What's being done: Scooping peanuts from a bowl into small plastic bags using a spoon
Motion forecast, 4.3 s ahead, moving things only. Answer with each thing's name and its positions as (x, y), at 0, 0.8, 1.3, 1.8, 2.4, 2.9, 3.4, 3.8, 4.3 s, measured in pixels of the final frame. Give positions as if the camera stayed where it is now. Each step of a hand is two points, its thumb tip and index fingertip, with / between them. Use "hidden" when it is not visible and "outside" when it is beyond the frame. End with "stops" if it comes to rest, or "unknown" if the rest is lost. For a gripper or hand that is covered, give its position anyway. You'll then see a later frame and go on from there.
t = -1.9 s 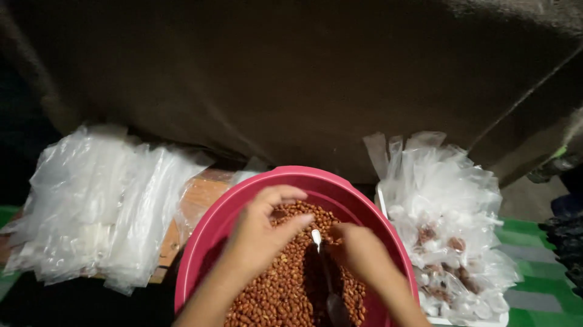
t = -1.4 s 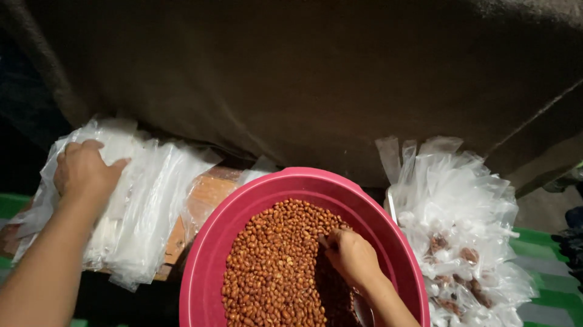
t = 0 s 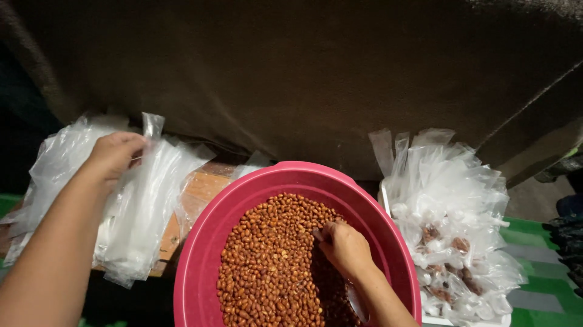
metal spoon: (349, 289) (354, 259) (357, 241) (334, 244) (341, 236) (360, 202) (339, 219) (370, 228) (319, 265)
small clear plastic bag: (146, 145) (260, 204) (251, 235) (254, 239) (258, 242) (263, 249) (268, 264) (262, 260) (262, 262)
left hand: (150, 144)/(149, 140) (280, 198)/(289, 185) (287, 221)/(289, 215) (288, 227)/(292, 217) (290, 237)/(293, 219) (297, 234)/(298, 217) (300, 244)/(310, 224) (296, 230)/(303, 213) (296, 230)/(305, 207)
right hand: (316, 234)/(330, 243) (314, 235)/(330, 245) (379, 205)/(371, 204) (360, 210)/(352, 210) (377, 210)/(369, 210) (413, 175)/(404, 173) (370, 211)/(353, 208) (422, 204)/(406, 202) (347, 229)/(341, 229)

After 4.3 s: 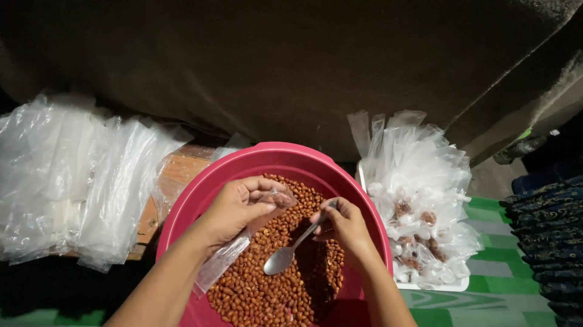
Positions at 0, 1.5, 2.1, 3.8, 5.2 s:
metal spoon: (299, 242) (333, 185) (303, 239) stops
small clear plastic bag: (243, 239) (243, 243) (247, 240) (285, 226) (299, 216)
left hand: (277, 207)/(285, 185) (281, 217)/(292, 195) (282, 215)/(294, 187) (360, 323)/(354, 313) (384, 215)/(371, 195)
right hand: (326, 206)/(320, 207) (381, 163)/(371, 161) (318, 210)/(312, 183) (311, 216)/(307, 209) (343, 196)/(340, 198)

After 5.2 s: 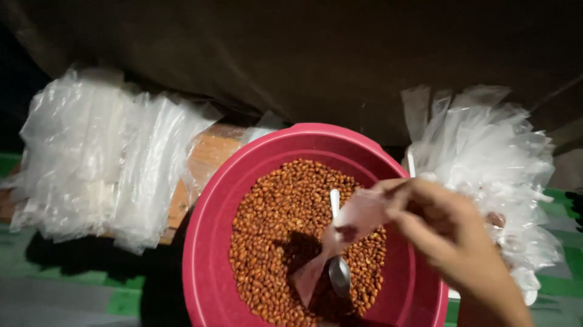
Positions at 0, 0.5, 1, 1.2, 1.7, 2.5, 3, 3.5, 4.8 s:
metal spoon: (338, 253) (338, 253) (338, 253) (338, 253) (338, 253) (338, 253) (341, 262) (369, 246) (366, 251)
small clear plastic bag: (342, 236) (393, 230) (362, 268) (365, 249) (353, 237) hidden hidden hidden hidden
left hand: (431, 210)/(416, 186) (356, 243)/(355, 249) (372, 264)/(366, 247) (344, 250)/(353, 247) (341, 244)/(347, 246) (341, 216)/(340, 193) (325, 203)/(327, 185) (179, 147)/(165, 140) (313, 185)/(323, 191)
right hand: (405, 216)/(400, 219) (534, 224)/(530, 233) (388, 232)/(385, 241) (388, 229)/(388, 229) (357, 256)/(357, 253) (540, 214)/(539, 209) (335, 223)/(342, 205) (354, 204)/(357, 210) (355, 205)/(351, 201)

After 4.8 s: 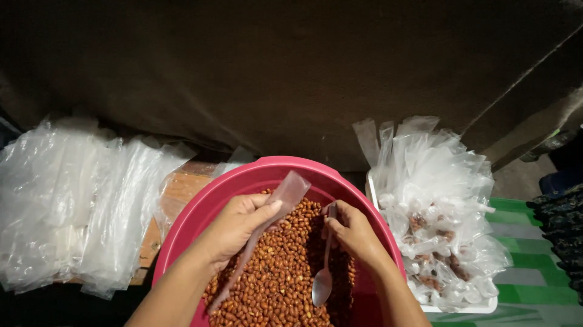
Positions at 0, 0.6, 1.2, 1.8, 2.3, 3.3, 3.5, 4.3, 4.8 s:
metal spoon: (326, 259) (306, 248) (348, 217) (328, 195) (319, 236) (295, 236) (294, 233) (284, 232) (364, 191)
small clear plastic bag: (257, 234) (256, 242) (255, 248) (260, 252) (256, 242) (250, 205) (250, 207) (255, 206) (269, 216)
left hand: (278, 205)/(289, 211) (282, 215)/(283, 214) (287, 236)/(285, 217) (283, 227)/(294, 207) (282, 209)/(284, 197) (267, 191)/(266, 183) (269, 192)/(267, 185) (271, 199)/(271, 189) (283, 218)/(288, 202)
right hand: (324, 223)/(320, 220) (322, 213)/(317, 214) (389, 187)/(386, 187) (384, 163)/(374, 159) (358, 192)/(354, 186) (332, 199)/(327, 198) (332, 199)/(328, 198) (329, 202)/(324, 200) (437, 167)/(436, 165)

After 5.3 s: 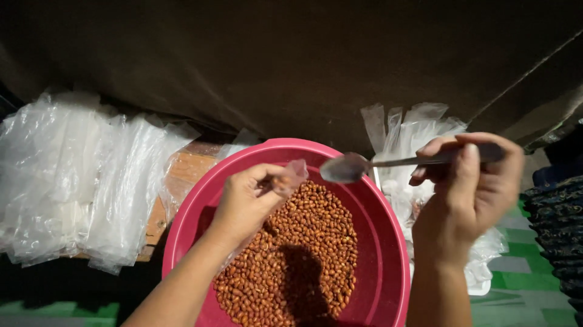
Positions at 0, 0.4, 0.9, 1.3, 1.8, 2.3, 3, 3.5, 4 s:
metal spoon: (392, 163) (319, 203) (308, 206) (306, 207) (376, 151) (350, 194) (314, 205) (332, 196) (355, 142)
small clear plastic bag: (271, 198) (264, 199) (265, 200) (265, 199) (276, 191) (267, 200) (269, 201) (272, 194) (280, 184)
left hand: (289, 194)/(292, 177) (287, 186)/(282, 168) (286, 188)/(283, 170) (284, 185)/(282, 169) (287, 188)/(290, 174) (291, 186)/(283, 166) (292, 188)/(284, 166) (291, 189)/(286, 168) (290, 190)/(288, 169)
right hand: (456, 145)/(456, 144) (348, 182)/(344, 176) (338, 183)/(334, 180) (342, 187)/(340, 183) (440, 124)/(442, 120) (386, 169)/(384, 163) (346, 185)/(343, 181) (375, 177)/(374, 173) (410, 120)/(407, 117)

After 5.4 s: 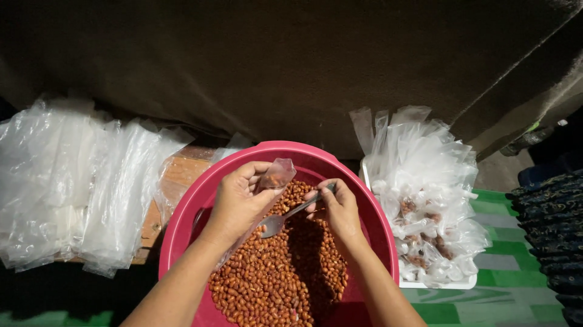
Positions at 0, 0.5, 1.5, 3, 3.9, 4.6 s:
metal spoon: (293, 212) (361, 154) (375, 167) (308, 267) stops
small clear plastic bag: (264, 203) (269, 192) (246, 199) (296, 231) (356, 213) hidden
left hand: (284, 189)/(279, 162) (282, 191)/(278, 164) (257, 213)/(256, 188) (311, 204)/(306, 204) (318, 245)/(323, 198) (146, 184)/(138, 180)
right hand: (324, 188)/(319, 186) (418, 132)/(417, 128) (407, 138)/(397, 130) (313, 261)/(323, 264) (363, 232)/(361, 217) (412, 215)/(413, 199)

